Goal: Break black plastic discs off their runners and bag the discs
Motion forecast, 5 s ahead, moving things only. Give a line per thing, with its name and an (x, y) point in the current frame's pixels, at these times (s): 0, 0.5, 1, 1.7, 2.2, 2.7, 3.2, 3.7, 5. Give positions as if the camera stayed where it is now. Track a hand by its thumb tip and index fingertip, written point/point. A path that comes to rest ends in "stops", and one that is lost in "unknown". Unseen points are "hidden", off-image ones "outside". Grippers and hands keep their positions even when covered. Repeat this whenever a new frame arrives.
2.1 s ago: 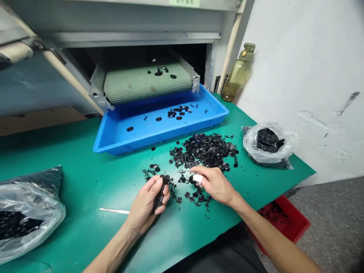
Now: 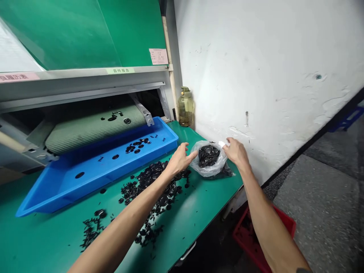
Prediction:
handful of black plastic discs: hidden hidden hidden hidden hidden (134, 223) (125, 240) (127, 241) (128, 237)
left hand: (197, 151)/(191, 145) (199, 148)/(197, 146) (132, 184)/(139, 178) (127, 231)/(137, 215) (117, 252)/(127, 241) (128, 230)/(130, 231) (122, 233)/(127, 246) (124, 237)/(135, 239) (123, 234)/(136, 234)
right hand: (222, 146)/(223, 141) (217, 143)/(219, 139) (185, 197)/(178, 195) (154, 195)/(147, 196) (149, 205)/(148, 198) (137, 219)/(135, 219) (132, 239)/(121, 238) (140, 208)/(136, 209) (153, 206)/(148, 206)

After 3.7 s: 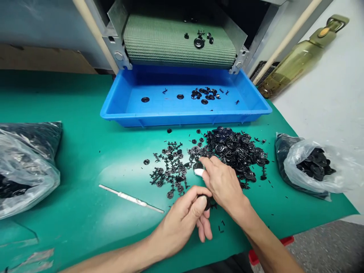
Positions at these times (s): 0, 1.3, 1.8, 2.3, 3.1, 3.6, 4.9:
handful of black plastic discs: (205, 202) (203, 196) (246, 244) (228, 220) (206, 192) (217, 197) (214, 197)
left hand: (208, 200)/(210, 203) (202, 193)/(207, 196) (260, 249)/(264, 252) (212, 174)/(218, 176) (219, 186)/(220, 189) (219, 192)/(217, 202) (228, 196)/(226, 198)
right hand: (209, 170)/(201, 166) (224, 176)/(214, 170) (243, 181)/(240, 181) (258, 184)/(257, 186) (237, 178)/(226, 170) (228, 205)/(218, 195) (233, 195)/(224, 187)

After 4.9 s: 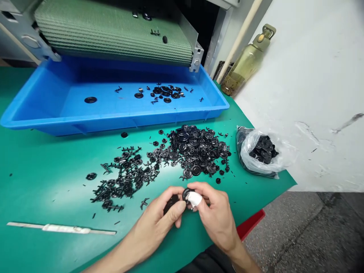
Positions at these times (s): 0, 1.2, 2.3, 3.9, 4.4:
handful of black plastic discs: (173, 203) (171, 207) (165, 212) (187, 198) (177, 199)
left hand: (186, 199)/(188, 201) (181, 187)/(182, 201) (179, 186)/(179, 199) (184, 196)/(188, 204) (180, 193)/(183, 202)
right hand: (195, 196)/(185, 190) (198, 192)/(185, 190) (219, 168)/(213, 162) unknown

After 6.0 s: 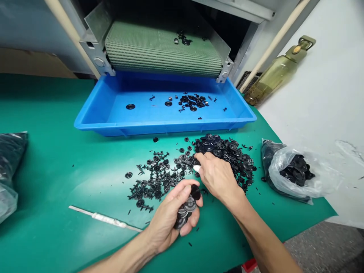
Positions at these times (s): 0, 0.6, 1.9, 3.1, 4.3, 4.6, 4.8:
handful of black plastic discs: (187, 208) (189, 212) (179, 218) (186, 214) (188, 212) (190, 215) (190, 216)
left hand: (193, 186)/(197, 189) (198, 191)/(201, 190) (187, 195)/(195, 197) (192, 193)/(195, 199) (196, 190)/(195, 200) (197, 195)/(197, 210) (199, 198)/(200, 208)
right hand: (204, 165)/(198, 162) (207, 180)/(201, 179) (199, 163)/(189, 162) (194, 191)/(190, 199) (204, 189)/(195, 185) (204, 198)/(192, 201) (204, 196)/(196, 201)

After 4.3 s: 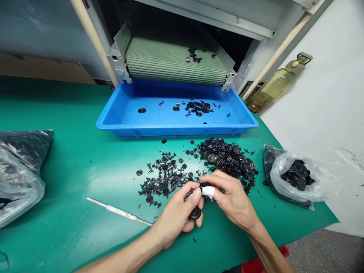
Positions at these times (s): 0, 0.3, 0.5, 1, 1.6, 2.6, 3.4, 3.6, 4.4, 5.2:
handful of black plastic discs: (195, 208) (196, 210) (196, 212) (186, 204) (193, 206) (188, 206) (187, 201) (186, 201) (190, 204) (190, 203)
left hand: (202, 188)/(201, 197) (203, 192)/(203, 207) (204, 195)/(205, 205) (194, 183)/(198, 181) (203, 187)/(203, 188) (201, 187)/(198, 189) (196, 181)/(198, 187) (192, 178)/(195, 188) (202, 186)/(203, 182) (199, 184)/(202, 189)
right hand: (209, 188)/(201, 183) (209, 195)/(198, 198) (209, 194)/(201, 198) (219, 161)/(211, 159) (216, 178)/(207, 172) (220, 156)/(211, 152) (216, 153)/(205, 148) (214, 153)/(205, 151) (208, 185)/(203, 178) (217, 171)/(207, 168)

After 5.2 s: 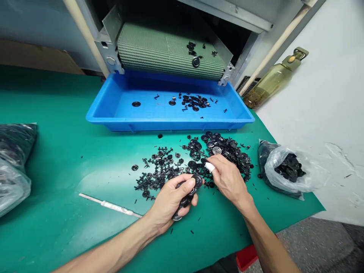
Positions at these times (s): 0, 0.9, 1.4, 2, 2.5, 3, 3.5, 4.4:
handful of black plastic discs: (187, 196) (190, 198) (245, 180) (296, 164) hidden hidden hidden hidden
left hand: (196, 177)/(198, 183) (199, 180)/(194, 189) unknown
right hand: (213, 165)/(204, 162) (212, 188)/(199, 179) (220, 173)/(211, 162) (199, 183)/(196, 170) (197, 190)/(197, 181) (209, 163)/(202, 163) (209, 166)/(201, 162) (193, 189)/(187, 192)

